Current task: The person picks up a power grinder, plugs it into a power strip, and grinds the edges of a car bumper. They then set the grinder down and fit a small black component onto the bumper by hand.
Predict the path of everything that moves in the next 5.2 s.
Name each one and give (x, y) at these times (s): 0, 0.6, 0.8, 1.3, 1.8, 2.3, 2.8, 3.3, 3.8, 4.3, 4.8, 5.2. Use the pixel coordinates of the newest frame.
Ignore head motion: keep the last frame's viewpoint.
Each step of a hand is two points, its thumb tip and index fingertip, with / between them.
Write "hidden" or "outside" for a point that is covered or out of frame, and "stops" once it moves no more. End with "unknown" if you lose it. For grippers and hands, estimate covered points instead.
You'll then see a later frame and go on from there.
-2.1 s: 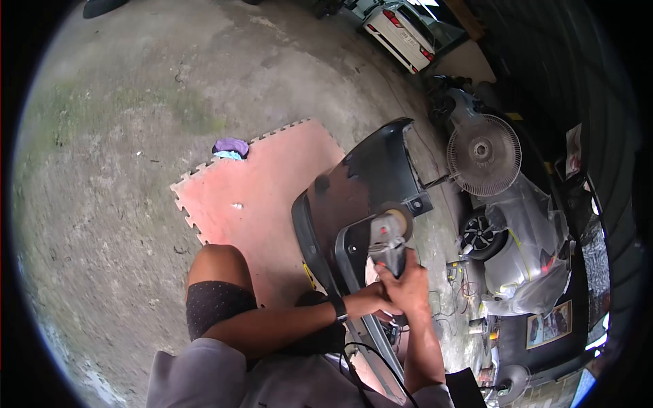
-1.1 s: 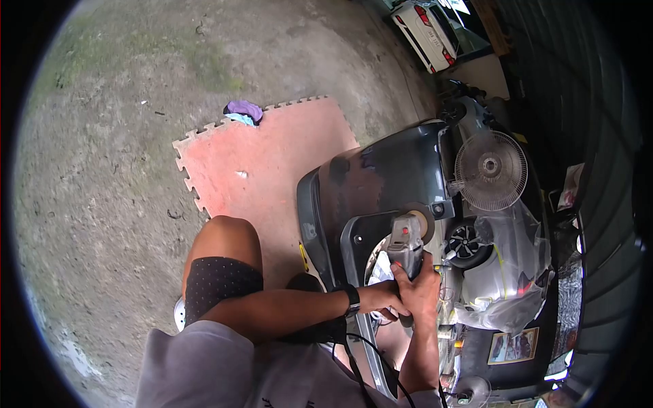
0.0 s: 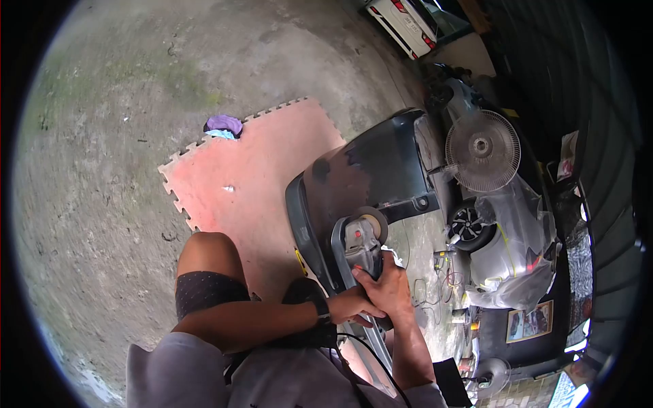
grey angle grinder: (363, 245) (376, 242) (378, 240) (364, 244) (365, 244) (351, 231) (357, 219) (355, 220) (328, 242) (365, 233) (408, 267) (422, 315)
left hand: (384, 310)/(390, 296) (385, 310)/(388, 298) (385, 308)/(390, 296) (377, 310)/(380, 297) (373, 306)/(375, 293) (329, 280)/(330, 252) (327, 258)/(343, 224) (330, 259)/(346, 225) (304, 278)/(313, 242) (340, 277)/(349, 242) (380, 296)/(399, 268) (395, 306)/(395, 292)
right hand: (360, 267)/(385, 253) (370, 264)/(393, 256) (372, 261)/(395, 254) (360, 264)/(383, 256) (362, 268)/(383, 257) (348, 263)/(354, 237) (352, 248)/(352, 222) (352, 247)/(343, 228) (320, 261)/(311, 253) (359, 257)/(347, 237) (395, 290)/(399, 268) (428, 321)/(422, 301)

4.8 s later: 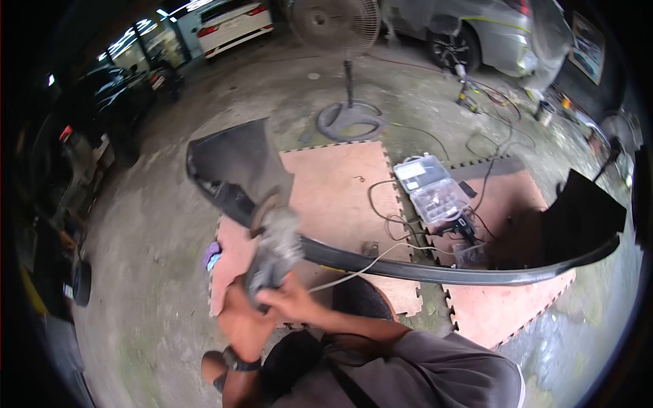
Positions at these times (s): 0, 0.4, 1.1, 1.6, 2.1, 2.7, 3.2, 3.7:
grey angle grinder: (273, 253) (404, 241) (365, 241) (265, 257) (251, 258) (246, 262) (277, 272) (532, 106)
left hand: (272, 299)/(245, 274) (289, 298)/(276, 288) (325, 314)/(301, 276) (275, 302)/(254, 286) (272, 300)/(253, 279) (273, 304)/(256, 283) (296, 304)/(269, 282) (286, 406)/(278, 403)
right hand: (264, 291)/(262, 266) (381, 263)/(369, 238) (309, 278)/(316, 244) (243, 283)/(244, 253) (237, 278)/(240, 248) (234, 281)/(243, 254) (270, 305)/(275, 272) (535, 106)/(523, 95)

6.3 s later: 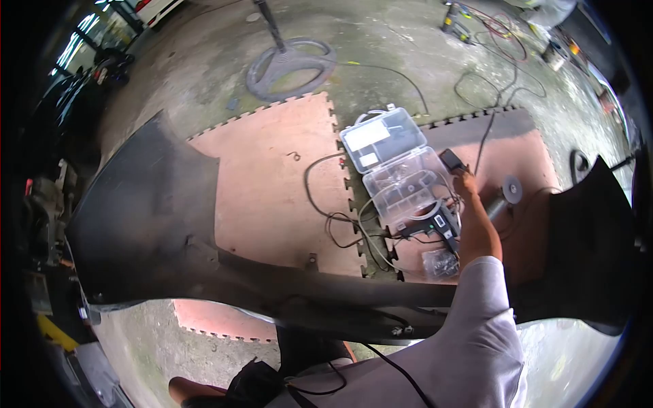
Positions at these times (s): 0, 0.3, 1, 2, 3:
small black block: hidden (459, 162) hidden (264, 341) (185, 284)
dark car bumper: (276, 288) (276, 288) (276, 288) (259, 267) (268, 272)

